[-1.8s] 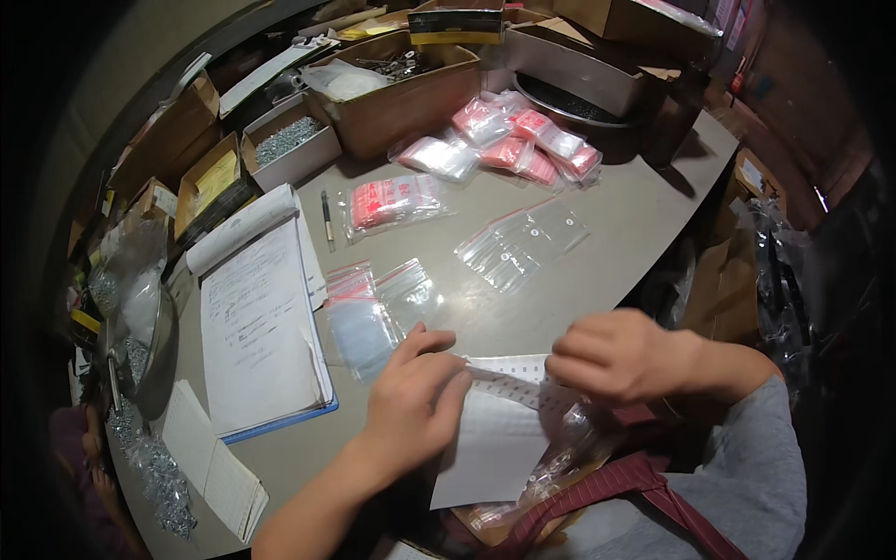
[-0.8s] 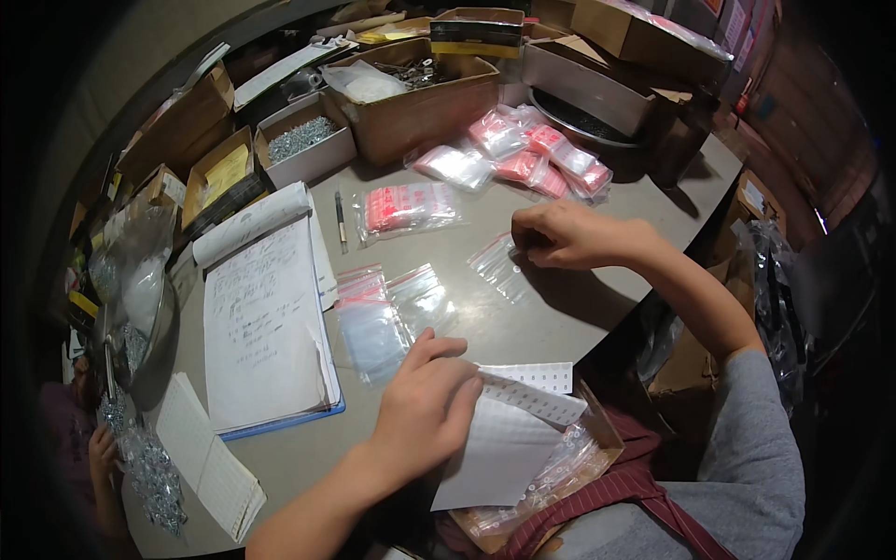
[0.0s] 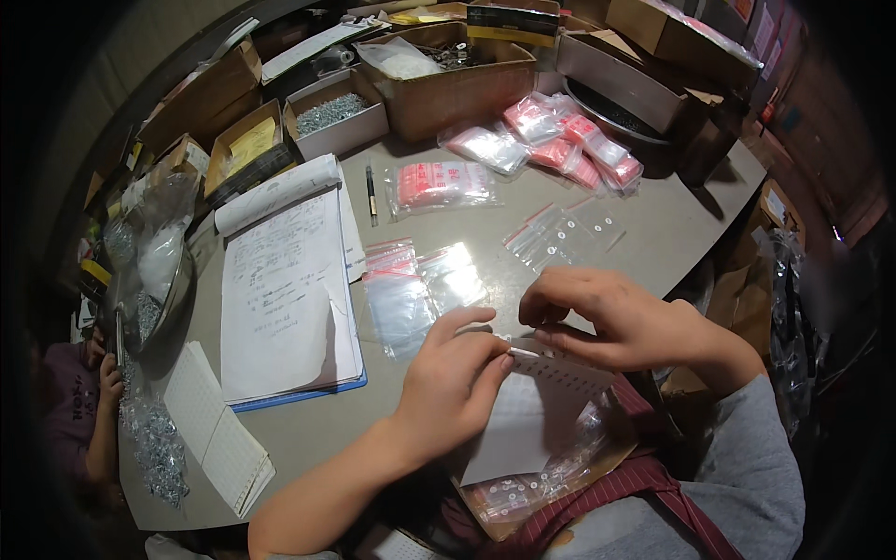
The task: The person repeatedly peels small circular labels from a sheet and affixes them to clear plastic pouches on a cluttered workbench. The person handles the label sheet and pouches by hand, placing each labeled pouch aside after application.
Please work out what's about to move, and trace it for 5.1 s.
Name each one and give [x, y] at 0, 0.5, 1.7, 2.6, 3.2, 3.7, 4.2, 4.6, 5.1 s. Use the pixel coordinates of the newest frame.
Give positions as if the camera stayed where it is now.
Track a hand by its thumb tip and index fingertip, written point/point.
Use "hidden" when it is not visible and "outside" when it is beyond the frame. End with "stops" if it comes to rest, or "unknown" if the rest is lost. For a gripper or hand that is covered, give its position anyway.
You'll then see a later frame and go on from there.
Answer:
white label sheet: [529, 413] [527, 411] [521, 432] [530, 429] [497, 384] [248, 380] [313, 354] [508, 475] [509, 433]
clear zip pouch: [454, 277] [454, 277] [500, 295] [498, 294] [492, 287] hidden hidden hidden hidden
clear zip pouch: [595, 225] [595, 225] [595, 225] [595, 225] [566, 269] hidden hidden hidden hidden
clear zip pouch: [560, 237] [560, 237] [560, 237] [560, 237] [566, 278] hidden hidden hidden hidden
clear zip pouch: [533, 248] [533, 248] [533, 248] [533, 248] [517, 273] hidden hidden hidden hidden
clear zip pouch: hidden hidden hidden hidden hidden hidden hidden [479, 277] [522, 259]
left hand: [502, 364]/[507, 354] [507, 375]/[517, 365] [523, 399]/[531, 383] [514, 400]/[522, 390] [394, 345]/[409, 327] [266, 261]/[296, 248] [228, 273]/[278, 243] [518, 393]/[513, 393] [512, 373]/[504, 368]
right hand: [553, 341]/[536, 315] [544, 350]/[513, 319] [499, 288]/[498, 273] [593, 342]/[586, 309] [519, 313]/[492, 265] [594, 457]/[564, 458] [373, 327]/[352, 274] [484, 326]/[442, 261] [528, 286]/[508, 271]

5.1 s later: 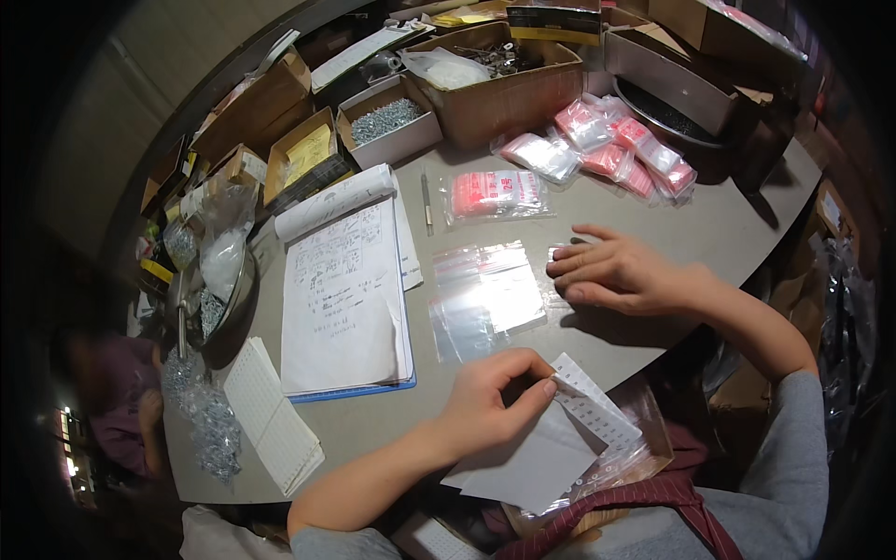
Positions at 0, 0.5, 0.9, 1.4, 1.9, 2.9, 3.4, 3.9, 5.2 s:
white label sheet: [543, 441] [540, 439] [543, 439] [540, 438] [540, 439] [544, 435] [543, 438] [541, 437] [538, 410]
clear zip pouch: [567, 276] [566, 284] [632, 247] [656, 244] [677, 241] stops
clear zip pouch: hidden hidden [587, 246] [611, 247] [602, 244] [584, 238] hidden hidden [603, 248]
clear zip pouch: [510, 283] [510, 283] [510, 283] [510, 283] [510, 283] [510, 283] [510, 283] [535, 259] [577, 228]
left hand: [552, 385]/[546, 379] [548, 387]/[543, 378] [548, 381]/[544, 373] [548, 386]/[545, 375] [548, 382]/[544, 374] [547, 383]/[542, 372] [547, 382]/[545, 370] [548, 381]/[548, 371] [517, 344]/[514, 342]
right hand: [575, 299]/[558, 283] [588, 323]/[565, 278] [616, 272]/[598, 242] [629, 253]/[615, 239] [571, 330]/[552, 274] [580, 222]/[563, 191] [549, 250]/[540, 222] [521, 251]/[539, 248] [591, 378]/[583, 330]

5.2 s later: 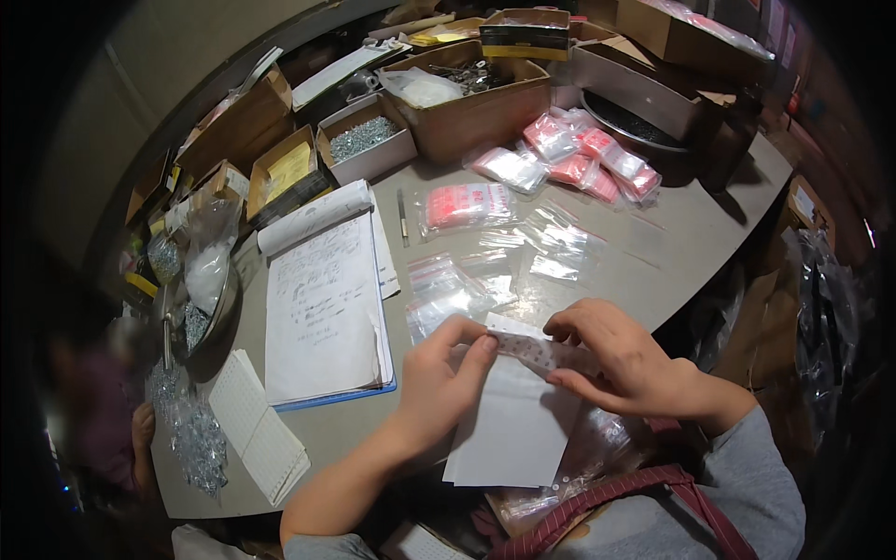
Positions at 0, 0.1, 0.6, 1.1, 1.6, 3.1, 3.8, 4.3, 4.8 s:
white label sheet: [515, 406] [518, 407] [524, 415] [520, 413] [519, 422] stops
left hand: [491, 344]/[488, 343] [491, 342]/[488, 341] [498, 347]/[497, 355] [518, 364]/[513, 345] [511, 365]/[503, 365] [508, 374]/[499, 368] [507, 372]/[501, 368] [509, 375]/[501, 370] [508, 365]/[499, 366]
right hand: [564, 372]/[553, 326] [568, 368]/[560, 324] [571, 359]/[555, 321] [556, 353]/[542, 334] [554, 365]/[541, 332] [576, 355]/[565, 332] [580, 359]/[556, 329] [578, 353]/[552, 322] [579, 368]/[563, 355]

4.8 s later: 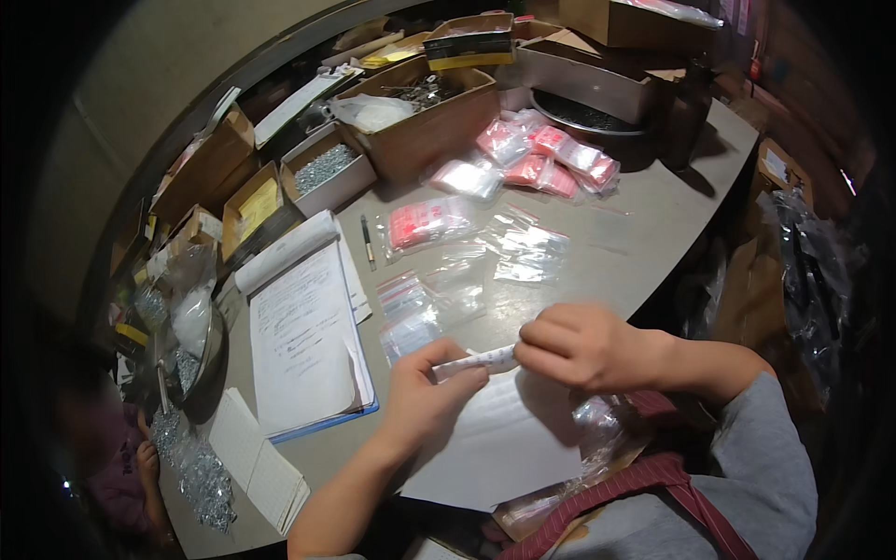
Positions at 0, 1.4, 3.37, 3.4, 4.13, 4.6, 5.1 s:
white label sheet: [497, 431] [500, 425] [503, 420] [504, 419] [512, 420] [520, 410] [514, 421]
clear zip pouch: [512, 241] [512, 241] [504, 244] [504, 243] [467, 269] stops
left hand: [483, 374]/[475, 375] [484, 373]/[478, 373] [488, 370]/[484, 368] [490, 372]/[485, 370] [494, 372]/[487, 366] [488, 368]/[485, 356] [484, 365]/[479, 363]
right hand: [554, 366]/[534, 356] [552, 256]/[551, 240] [521, 224]/[524, 221] [520, 226]/[523, 223] [528, 282]/[514, 271] [504, 265]/[501, 252] [530, 359]/[501, 336]

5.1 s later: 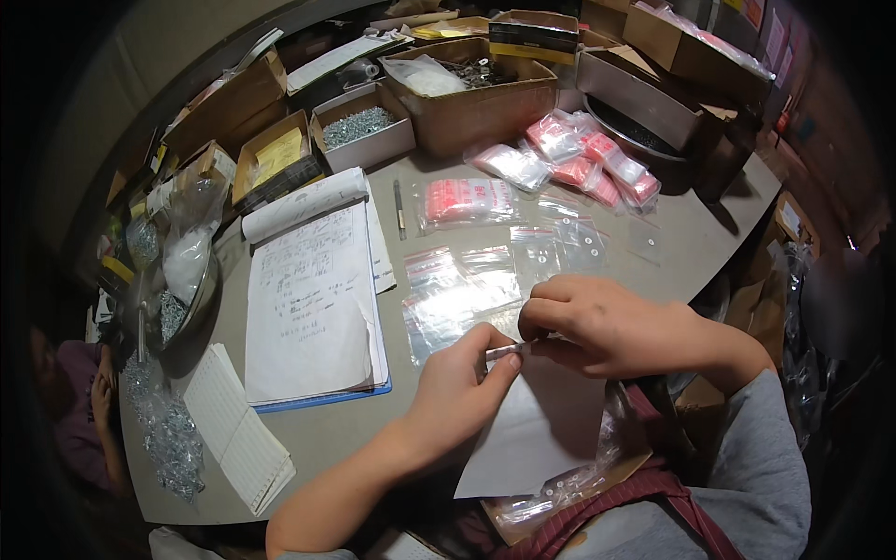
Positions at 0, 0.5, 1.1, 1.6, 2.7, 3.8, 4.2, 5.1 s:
clear zip pouch: [491, 279] [491, 279] [487, 296] [487, 291] [530, 257] hidden hidden hidden
left hand: [517, 357]/[508, 355] [518, 356]/[512, 352] [532, 367]/[533, 356] [534, 363]/[532, 354] [520, 350]/[525, 355] [519, 368]/[515, 359] [520, 369]/[517, 362] [524, 376]/[522, 370]
right hand: [566, 358]/[542, 330] [544, 315]/[533, 298] [484, 288]/[478, 274] [485, 289]/[499, 261] [562, 365]/[545, 351] [463, 280]/[479, 254] [458, 287]/[470, 268] [488, 301]/[480, 280]

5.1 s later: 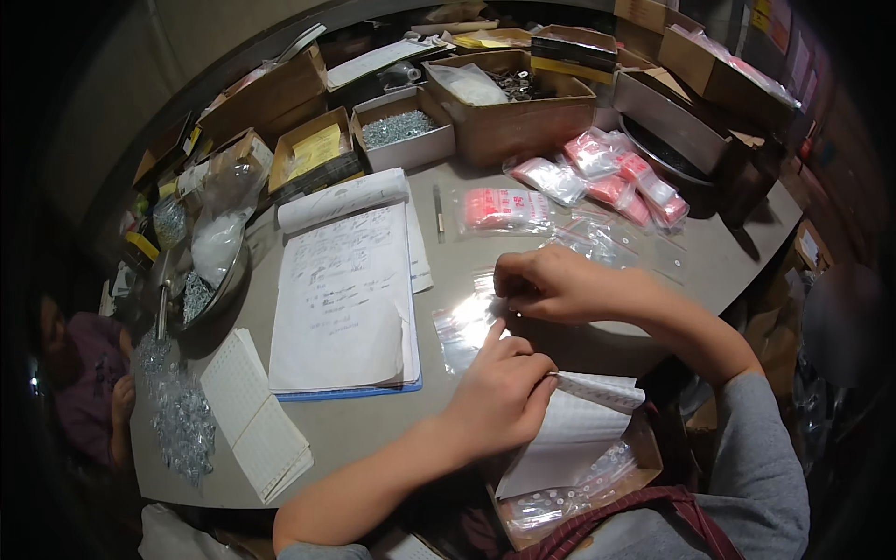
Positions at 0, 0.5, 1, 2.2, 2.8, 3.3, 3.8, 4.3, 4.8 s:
white label sheet: [571, 427] [570, 433] [568, 423] [566, 421] [550, 446] [551, 444] [550, 444] [549, 446] [554, 453]
clear zip pouch: [497, 297] [496, 298] [498, 284] [508, 273] [518, 298] [518, 299] [522, 299] [533, 261] [535, 284]
left hand: [549, 384]/[547, 378] [549, 382]/[548, 374] [542, 381]/[546, 366] [526, 358]/[528, 355] [539, 382]/[542, 372] [539, 383]/[546, 372] [541, 380]/[546, 368] [537, 382]/[544, 373] [546, 396]/[553, 385]
right hand: [518, 310]/[511, 289] [497, 294]/[510, 271] [510, 261]/[506, 261] [565, 362]/[551, 347] [558, 307]/[548, 295] [527, 287]/[535, 264] [497, 301]/[516, 275] [528, 258]/[516, 238] [528, 258]/[505, 233]

